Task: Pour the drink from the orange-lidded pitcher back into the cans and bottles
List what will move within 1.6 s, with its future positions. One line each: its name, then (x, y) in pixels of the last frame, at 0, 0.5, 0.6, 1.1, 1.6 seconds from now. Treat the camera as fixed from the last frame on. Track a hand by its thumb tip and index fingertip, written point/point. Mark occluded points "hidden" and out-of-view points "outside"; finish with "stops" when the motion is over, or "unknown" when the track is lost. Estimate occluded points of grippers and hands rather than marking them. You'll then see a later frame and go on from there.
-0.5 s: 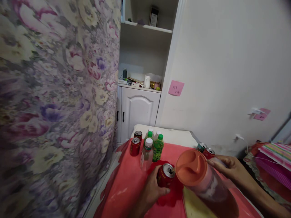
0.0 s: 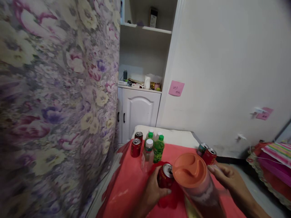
orange-lidded pitcher: (204, 185) (201, 185) (203, 182) (203, 170) (205, 169)

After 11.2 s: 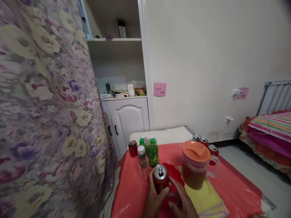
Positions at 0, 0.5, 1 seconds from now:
left hand: (166, 188)/(156, 169) (170, 188)/(162, 169) (167, 185)/(158, 169)
right hand: (169, 202)/(168, 178) (172, 194)/(171, 175) (230, 172)/(229, 167)

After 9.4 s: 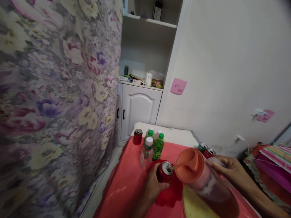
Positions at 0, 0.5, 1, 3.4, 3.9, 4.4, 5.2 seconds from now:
orange-lidded pitcher: (205, 183) (205, 183) (205, 183) (200, 183) (199, 184) (196, 187) (205, 171)
right hand: (206, 161)/(218, 171) (206, 162)/(217, 172) (206, 162)/(218, 173) (202, 164)/(215, 174) (201, 165)/(215, 174) (204, 169)/(217, 180) (231, 169)/(231, 181)

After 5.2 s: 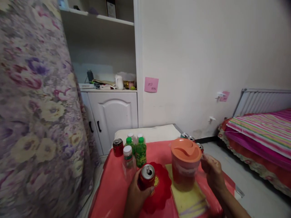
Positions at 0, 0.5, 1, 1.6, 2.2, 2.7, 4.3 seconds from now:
red soda can: (147, 177) (148, 178) (148, 179) (149, 179) (149, 179) (149, 179) (153, 180)
left hand: (152, 186)/(144, 169) (153, 187)/(144, 169) (152, 188)/(144, 171) (153, 188)/(145, 171) (154, 189)/(147, 170) (154, 189)/(147, 170) (156, 191)/(149, 171)
right hand: (204, 155)/(206, 165) (201, 156)/(203, 166) (202, 157)/(202, 166) (201, 156)/(202, 167) (211, 174)/(211, 169) (172, 203)/(169, 188) (149, 194)/(155, 172)

